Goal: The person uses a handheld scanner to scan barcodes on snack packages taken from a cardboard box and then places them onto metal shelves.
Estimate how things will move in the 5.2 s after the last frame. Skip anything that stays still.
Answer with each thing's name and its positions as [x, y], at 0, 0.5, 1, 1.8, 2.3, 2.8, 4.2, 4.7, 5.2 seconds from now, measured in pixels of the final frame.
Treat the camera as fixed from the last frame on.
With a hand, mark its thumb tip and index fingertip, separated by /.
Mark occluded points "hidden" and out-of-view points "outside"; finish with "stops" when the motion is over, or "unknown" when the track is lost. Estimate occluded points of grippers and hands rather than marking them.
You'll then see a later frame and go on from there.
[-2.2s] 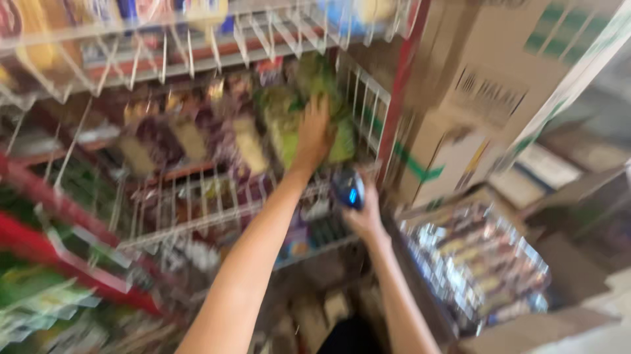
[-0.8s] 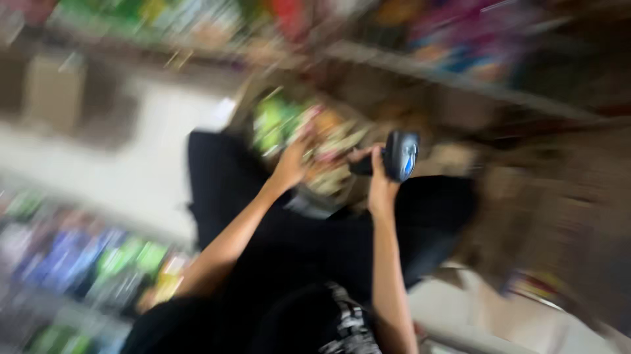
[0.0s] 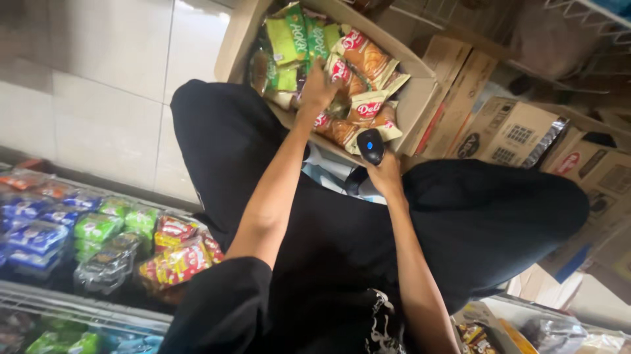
black handheld barcode scanner: [370, 148] [374, 146] [367, 137] [355, 147] [388, 134] [396, 133] [356, 152] [386, 136] [397, 133]
green Aoka bread packet: [290, 37] [293, 36] [315, 42] [332, 135] [335, 159] [350, 154] [311, 127] [327, 132] [349, 146]
left hand: [342, 77]/[322, 53] [326, 59]/[312, 52] [321, 55]/[311, 41] [315, 146]/[323, 138] [325, 155]/[334, 138] [341, 158]/[318, 108] [322, 137]/[305, 101] [329, 149]/[323, 111] [339, 164]/[343, 126]
right hand: [364, 155]/[372, 147] [364, 152]/[370, 149] [357, 147]/[363, 144] [343, 159]/[352, 145] [358, 144]/[371, 128] [361, 141]/[376, 138] [336, 164]/[344, 167] [360, 144]/[365, 143] [366, 142]/[375, 137]

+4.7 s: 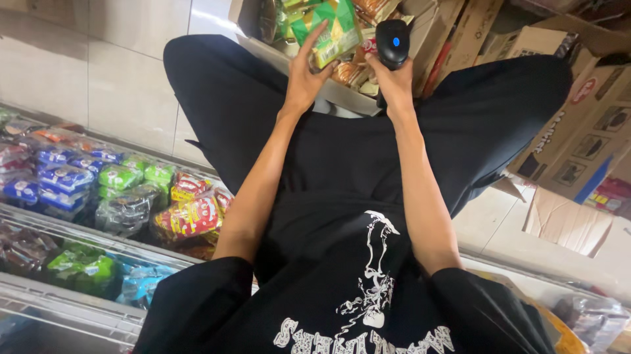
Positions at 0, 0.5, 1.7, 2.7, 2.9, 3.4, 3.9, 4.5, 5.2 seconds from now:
black handheld barcode scanner: [392, 43] [404, 41] [437, 36] hidden outside outside outside [457, 69] [373, 67]
green Aoka bread packet: [328, 31] [352, 48] [375, 28] hidden hidden hidden hidden hidden hidden
left hand: [336, 66]/[325, 21] [347, 78]/[347, 36] [346, 52]/[332, 9] unknown
right hand: [367, 56]/[373, 56] [373, 55]/[383, 50] [396, 47]/[429, 38] unknown

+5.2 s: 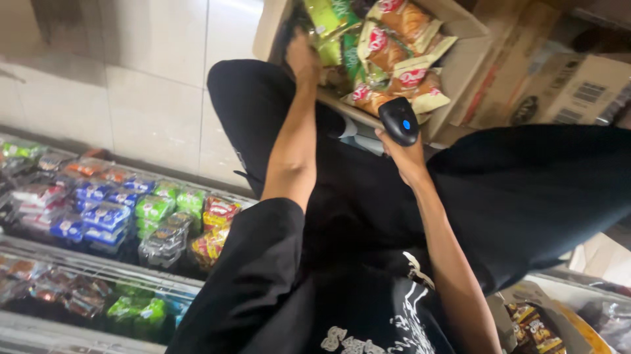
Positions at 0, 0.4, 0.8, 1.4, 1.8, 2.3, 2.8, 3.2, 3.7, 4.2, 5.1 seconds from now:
black handheld barcode scanner: [399, 121] [423, 116] [437, 99] [403, 107] [401, 106] [404, 103] [401, 103] [434, 97] outside hidden hidden
green Aoka bread packet: [330, 16] [383, 38] [427, 104] [424, 98] [441, 99] [436, 99] [437, 106] [424, 104] outside hidden hidden
left hand: [309, 47]/[299, 26] [345, 24]/outside [388, 90]/[369, 43] [374, 82]/[378, 42] [379, 83]/[396, 44] [378, 84]/[392, 43] [374, 90]/[396, 47] [386, 95]/[376, 45] [630, 114]/outside unknown
right hand: [378, 132]/[386, 135] [403, 115]/[406, 115] [407, 95]/[423, 86] [400, 115]/[407, 111] [400, 116]/[406, 106] [401, 112]/[407, 105] [398, 113]/[405, 108] [409, 101]/[420, 94] outside unknown

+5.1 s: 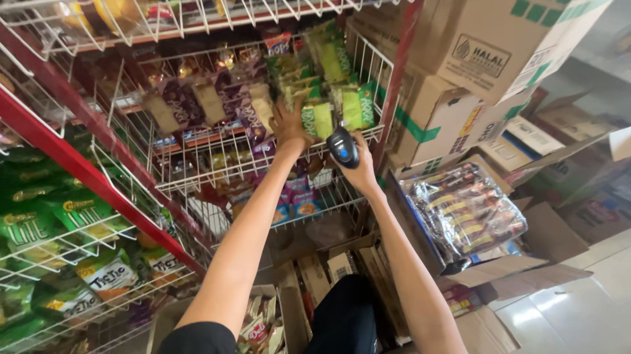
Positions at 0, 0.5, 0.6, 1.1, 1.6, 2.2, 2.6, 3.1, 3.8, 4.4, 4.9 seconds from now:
black handheld barcode scanner: [343, 148] [350, 155] [349, 159] [346, 161] [320, 311] [329, 330] [328, 327] [322, 327] [294, 348] outside [255, 346]
open cardboard box of snacks: [242, 323] [242, 323] [242, 323] [242, 323] [242, 323] outside outside outside outside outside outside
left hand: [317, 141]/[300, 94] [326, 139]/[306, 91] [329, 139]/[308, 91] [325, 125]/[313, 96] [267, 317]/[259, 307] outside/[278, 342] outside/[273, 351] outside outside outside outside
right hand: [333, 157]/[346, 138] [339, 159]/[347, 146] [339, 161]/[347, 147] [335, 165]/[351, 145] [299, 318]/[304, 311] [308, 331]/[311, 330] [310, 330]/[311, 331] [304, 329]/[306, 332] outside/[275, 353] outside outside

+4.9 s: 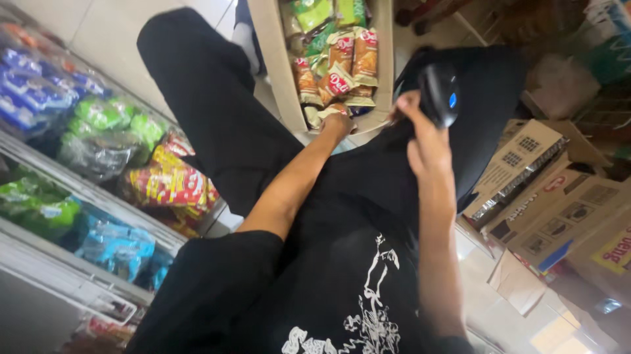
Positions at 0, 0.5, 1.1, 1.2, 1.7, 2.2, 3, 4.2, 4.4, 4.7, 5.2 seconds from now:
black handheld barcode scanner: [439, 95] [443, 31] [379, 57] [376, 54] [386, 67] [448, 96] [592, 186] outside outside outside outside
open cardboard box of snacks: [325, 59] [374, 101] stops
green Aoka bread packet: [351, 12] [351, 12] [351, 12] [333, 10] outside [347, 111] [551, 95] outside outside outside outside
left hand: [349, 126]/[340, 124] [344, 82]/[338, 75] [341, 44]/[322, 28] [336, 42]/[318, 25] [318, 28]/[300, 18] [345, 121]/[321, 86] [492, 104]/[487, 74] outside outside outside outside
right hand: [400, 104]/[408, 106] [406, 48]/[418, 47] [355, 75]/[362, 70] [348, 77]/[355, 72] [356, 79]/[363, 73] [389, 134]/[413, 115] [559, 186]/[543, 190] outside outside outside outside

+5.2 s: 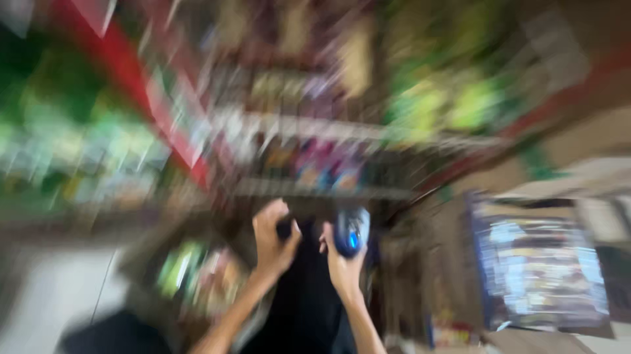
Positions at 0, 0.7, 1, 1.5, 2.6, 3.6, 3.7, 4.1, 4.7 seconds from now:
black handheld barcode scanner: [351, 231] [247, 279] [253, 299] [265, 275] [220, 351] outside outside outside outside
green Aoka bread packet: [179, 267] [179, 267] [179, 267] [216, 289] [207, 321] [206, 320] [208, 320] [217, 322] [198, 343]
left hand: [297, 222]/[286, 207] [224, 289]/[221, 285] [220, 284]/[189, 270] [213, 288]/[209, 286] [200, 347]/[180, 333] [196, 346]/[175, 334] [195, 343]/[181, 333] outside/[194, 333] outside/[168, 341]
right hand: [336, 225]/[342, 217] [238, 291]/[243, 290] [246, 308]/[249, 307] [256, 281]/[262, 283] outside outside outside outside/[212, 351] outside/[218, 353]

